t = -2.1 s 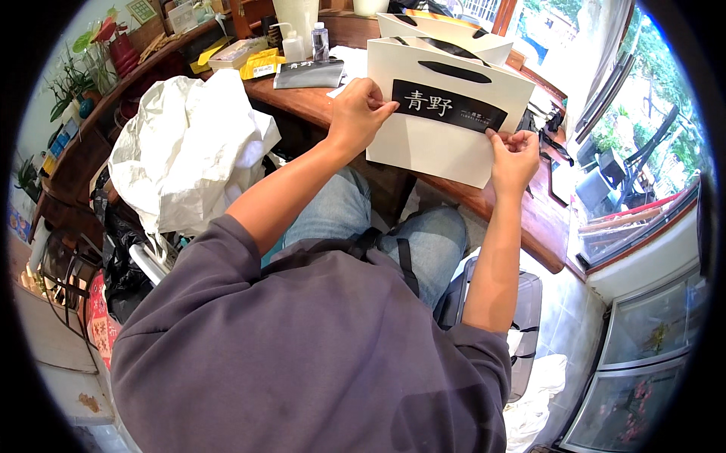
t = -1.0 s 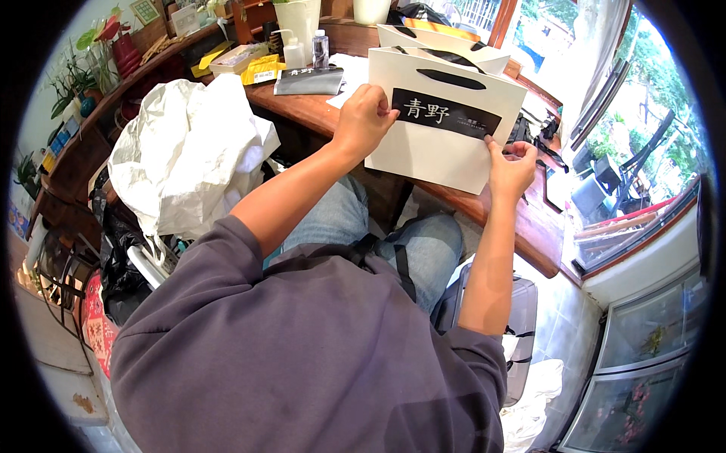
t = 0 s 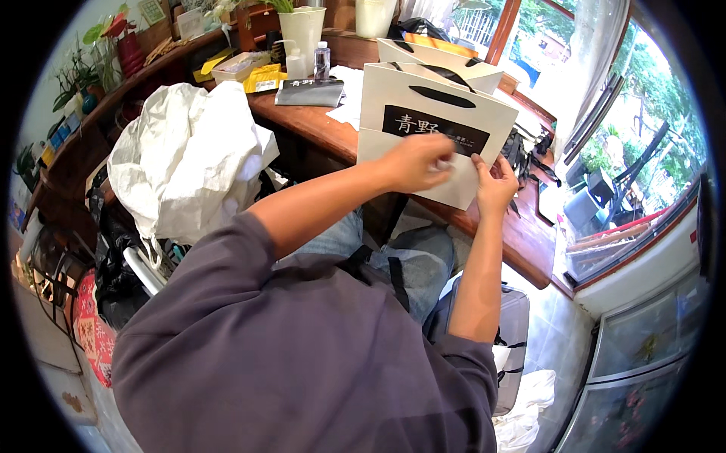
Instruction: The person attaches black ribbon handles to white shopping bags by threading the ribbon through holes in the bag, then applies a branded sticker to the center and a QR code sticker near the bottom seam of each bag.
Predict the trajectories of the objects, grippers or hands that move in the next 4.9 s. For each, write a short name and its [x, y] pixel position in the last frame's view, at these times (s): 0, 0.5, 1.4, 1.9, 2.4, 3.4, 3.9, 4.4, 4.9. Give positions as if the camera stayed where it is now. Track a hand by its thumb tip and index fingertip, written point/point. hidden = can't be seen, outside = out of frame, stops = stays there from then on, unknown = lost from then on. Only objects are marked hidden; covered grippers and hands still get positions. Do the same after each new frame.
white shopping bag with black ribbon handles: [432, 129] [433, 130] [437, 145] [449, 157] [450, 143] [441, 131] [435, 130] [455, 127] [451, 103]
black branded sticker: [436, 128] [435, 129] [440, 145] [452, 171] [468, 135] [452, 134] [450, 129] hidden hidden
left hand: [445, 165]/[446, 156] [368, 99]/[369, 94] [435, 154]/[445, 143] [366, 121]/[362, 102] [391, 97]/[392, 98] [395, 123]/[407, 124] [395, 118]/[409, 117] [417, 118]/[434, 95] [390, 76]/[395, 72]
right hand: [476, 157]/[487, 149] [476, 159]/[482, 159] [477, 175]/[481, 175] [501, 186]/[500, 186] [529, 167]/[527, 170] [361, 164]/[420, 131] [393, 174]/[428, 145] [466, 182]/[488, 159] [512, 126]/[517, 121]

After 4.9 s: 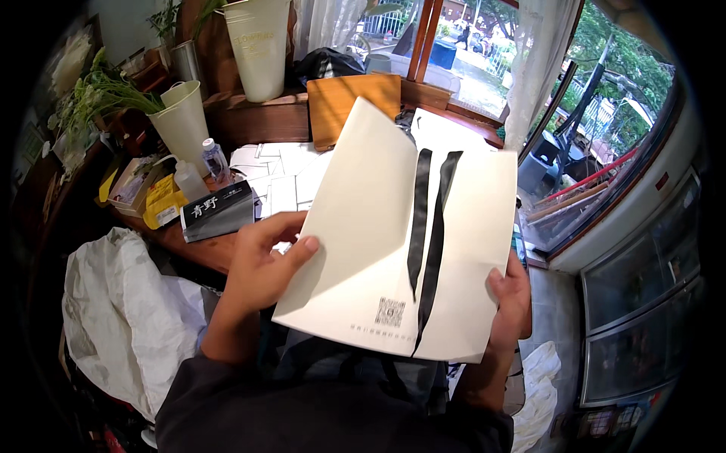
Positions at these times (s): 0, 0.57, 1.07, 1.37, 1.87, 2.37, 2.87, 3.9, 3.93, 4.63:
white shopping bag with black ribbon handles: [406, 243] [403, 216] stops
small QR code sticker: hidden hidden [299, 257] [316, 301] [362, 324] [344, 322] [339, 320] [361, 340] [361, 341] [384, 270]
left hand: [315, 244]/[318, 221] [319, 179]/[321, 155] [309, 285]/[303, 266] [310, 318]/[316, 306] [342, 333]/[345, 329] [341, 329]/[342, 326] [339, 335]/[339, 331] [352, 349]/[353, 344] [350, 349]/[351, 344] [356, 281]/[357, 271]
right hand: [493, 276]/[491, 236] [439, 340]/[487, 280] [347, 357]/[342, 344] [347, 338]/[347, 332] [361, 328]/[362, 322] [351, 331]/[350, 323] [351, 333]/[352, 328] [377, 348]/[380, 345] [378, 348]/[382, 346] [405, 327]/[412, 287]

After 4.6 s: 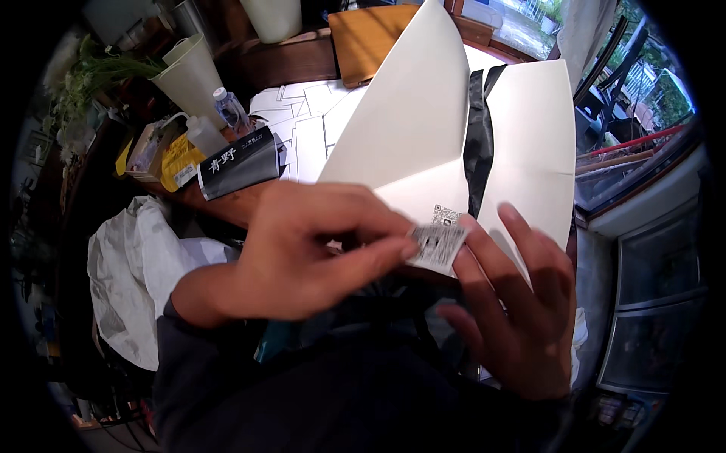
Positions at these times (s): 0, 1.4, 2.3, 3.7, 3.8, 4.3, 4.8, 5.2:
white shopping bag with black ribbon handles: [459, 159] [466, 159] [466, 158] [480, 175] stops
small QR code sticker: [436, 246] [445, 228] [451, 231] hidden hidden hidden hidden hidden
small QR code sticker: [323, 200] [323, 200] [323, 200] [323, 200] [323, 200] [347, 233] [386, 276] [378, 276]
left hand: [396, 254]/[398, 240] [437, 227]/[425, 232] [387, 152]/[401, 121] [351, 241]/[333, 207] [336, 219]/[323, 188] [344, 266]/[346, 244] [361, 282]/[361, 269] [364, 286]/[368, 284]
right hand: [452, 307]/[467, 262] [481, 285]/[483, 262] [490, 286]/[492, 263] [502, 293]/[508, 291] [504, 293]/[507, 292] [412, 306]/[416, 300] [384, 278]/[383, 273] [386, 282]/[390, 269]

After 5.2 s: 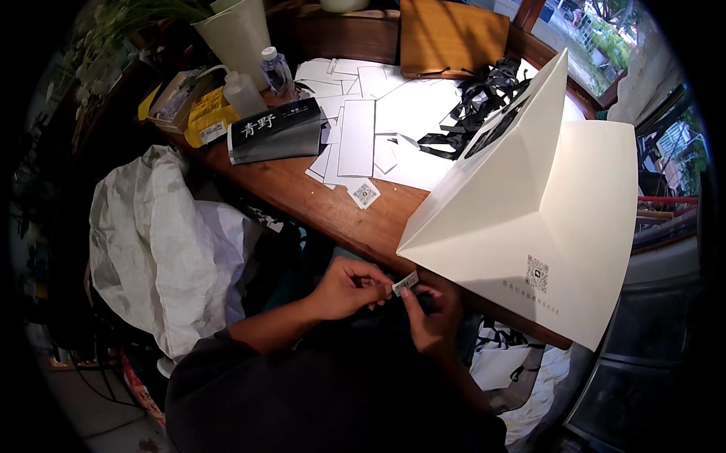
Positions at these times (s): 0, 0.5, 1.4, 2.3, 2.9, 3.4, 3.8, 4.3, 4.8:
small QR code sticker: [405, 283] [393, 284] [395, 291] [398, 301] [410, 310] [405, 306] [400, 306] [401, 314] [412, 308]
left hand: [388, 290]/[393, 288] [391, 300]/[393, 297] [392, 302]/[395, 298] [393, 311]/[398, 306] [388, 303]/[392, 304] [389, 307]/[394, 309] [393, 312]/[394, 311] [392, 315]/[394, 311] [379, 310]/[379, 307]
right hand: [410, 289]/[416, 277] [398, 303]/[402, 292] [403, 304]/[404, 294] [400, 316]/[404, 295] [410, 314]/[413, 293] [410, 314]/[412, 303] [406, 315]/[408, 306] [403, 317]/[406, 309] [424, 313]/[426, 308]

